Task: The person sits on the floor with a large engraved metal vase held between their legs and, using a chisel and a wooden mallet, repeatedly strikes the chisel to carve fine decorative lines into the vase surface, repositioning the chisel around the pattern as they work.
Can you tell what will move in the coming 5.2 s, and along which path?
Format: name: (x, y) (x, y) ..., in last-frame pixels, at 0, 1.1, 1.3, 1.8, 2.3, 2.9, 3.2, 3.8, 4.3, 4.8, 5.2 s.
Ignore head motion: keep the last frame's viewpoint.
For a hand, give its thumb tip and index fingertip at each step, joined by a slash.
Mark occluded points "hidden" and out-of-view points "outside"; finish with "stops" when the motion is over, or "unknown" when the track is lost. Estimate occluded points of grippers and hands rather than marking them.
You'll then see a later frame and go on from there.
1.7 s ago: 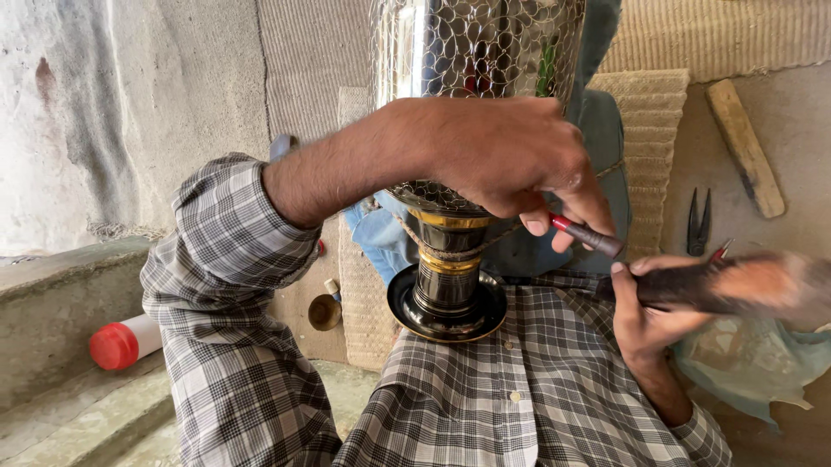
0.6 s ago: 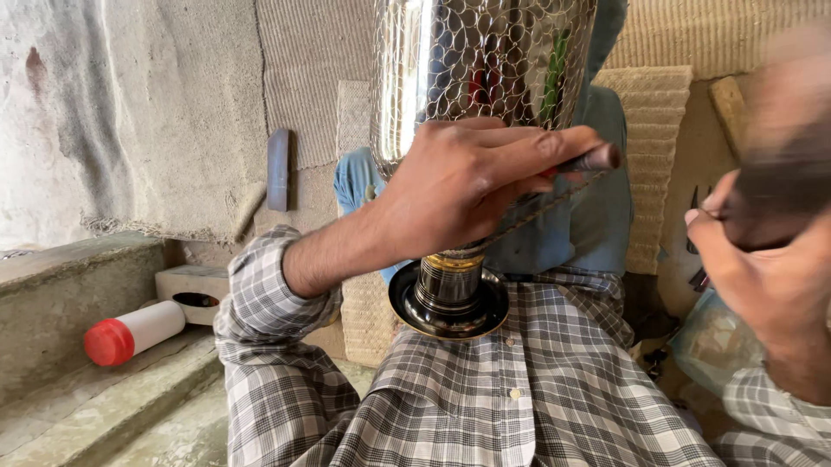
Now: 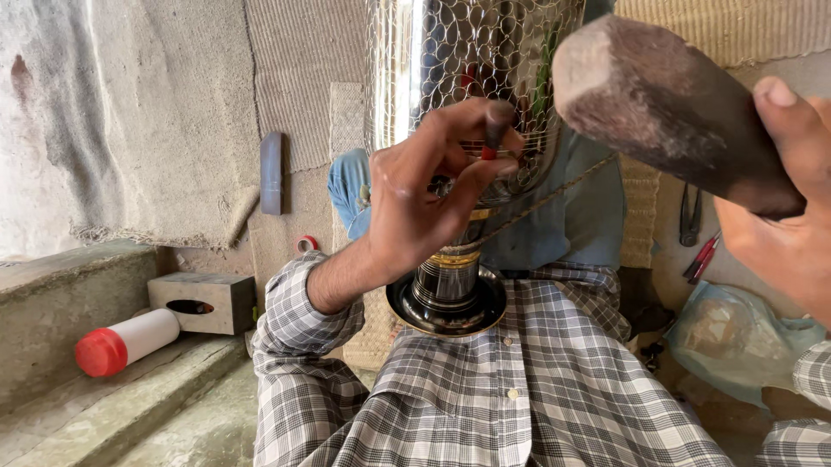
metal chisel with red band: (495, 135) (470, 145) (462, 155) (530, 144) (566, 126) (580, 201) (574, 223) (581, 218) (577, 224) (590, 173) (558, 127)
dark wooden mallet: (682, 117) (666, 104) (747, 73) (772, 76) (659, 290) (729, 303) (654, 261) (670, 252) (700, 292) (757, 235) (776, 117)
left hand: (501, 157)/(501, 121) (485, 158)/(462, 132) (489, 160)/(463, 142) (515, 157)/(532, 127) (550, 152)/(591, 104) (539, 214)/(626, 190) (545, 231)/(606, 238) (549, 221)/(618, 227) (545, 225)/(612, 232) (562, 189)/(634, 149) (535, 154)/(567, 94)
right hand: (741, 171)/(761, 105) (763, 159)/(732, 85) (743, 155)/(720, 78) (736, 168)/(736, 81) (534, 248)/(608, 210) (637, 268)/(762, 277) (608, 267)/(677, 259) (614, 259)/(694, 254) (633, 248)/(695, 243) (684, 220)/(774, 205) (705, 197)/(767, 130)

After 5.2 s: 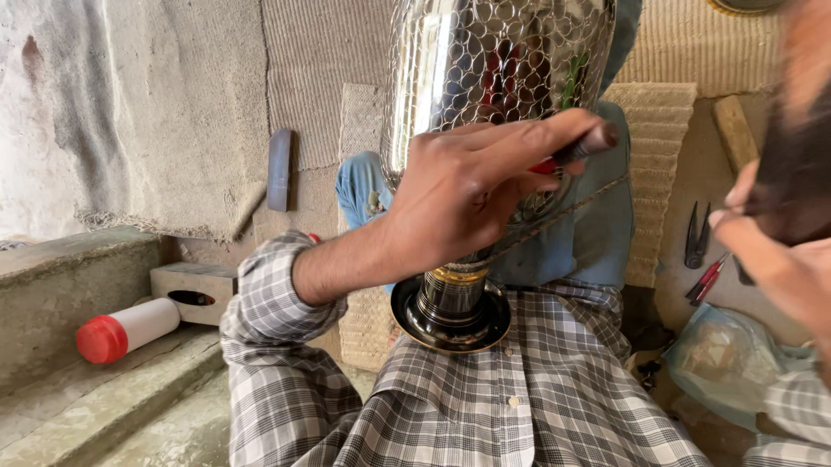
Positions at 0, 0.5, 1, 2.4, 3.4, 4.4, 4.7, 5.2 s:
metal chisel with red band: (574, 150) (521, 156) (498, 160) (580, 144) (490, 109) (542, 141) (546, 152) (584, 175)
dark wooden mallet: (792, 149) (795, 65) (674, 120) (755, 232) (724, 90) (740, 228) (786, 235) (701, 201)
left hand: (547, 174)/(586, 120) (514, 174)/(522, 135) (508, 167)/(488, 125) (565, 168)/(615, 119) (510, 140)/(499, 82) (527, 165)/(545, 133) (530, 165)/(555, 138) (553, 186)/(610, 154)
right hand: (715, 224)/(782, 162) (738, 170)/(766, 132) (645, 117)/(660, 110) (686, 246)/(779, 219) (723, 165)/(751, 106) (625, 263)/(703, 239) (679, 271)/(774, 252) (665, 245)/(749, 222)

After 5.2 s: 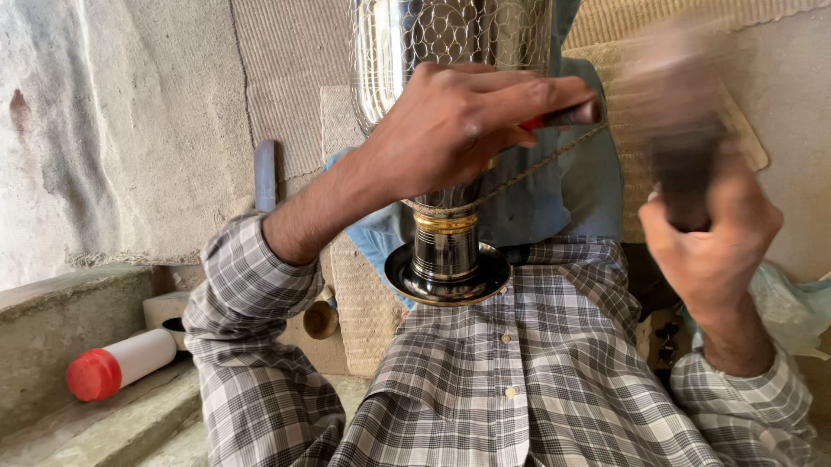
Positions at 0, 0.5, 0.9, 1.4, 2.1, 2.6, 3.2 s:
metal chisel with red band: (561, 117) (572, 155) (565, 180) (559, 186) (556, 167) (569, 165) (567, 148)
dark wooden mallet: (682, 136) (702, 190) (706, 233) (625, 212) (632, 190) (707, 215) (712, 200)
left hand: (533, 138)/(581, 86) (540, 170)/(614, 140) (539, 189)/(610, 183) (534, 191)/(595, 188) (544, 171)/(598, 149) (536, 176)/(609, 161) (546, 163)/(599, 129)
right hand: (655, 190)/(732, 144) (607, 204)/(674, 179) (611, 203)/(658, 198) (608, 202)/(648, 198) (597, 203)/(652, 194) (618, 212)/(720, 205) (619, 202)/(708, 170)

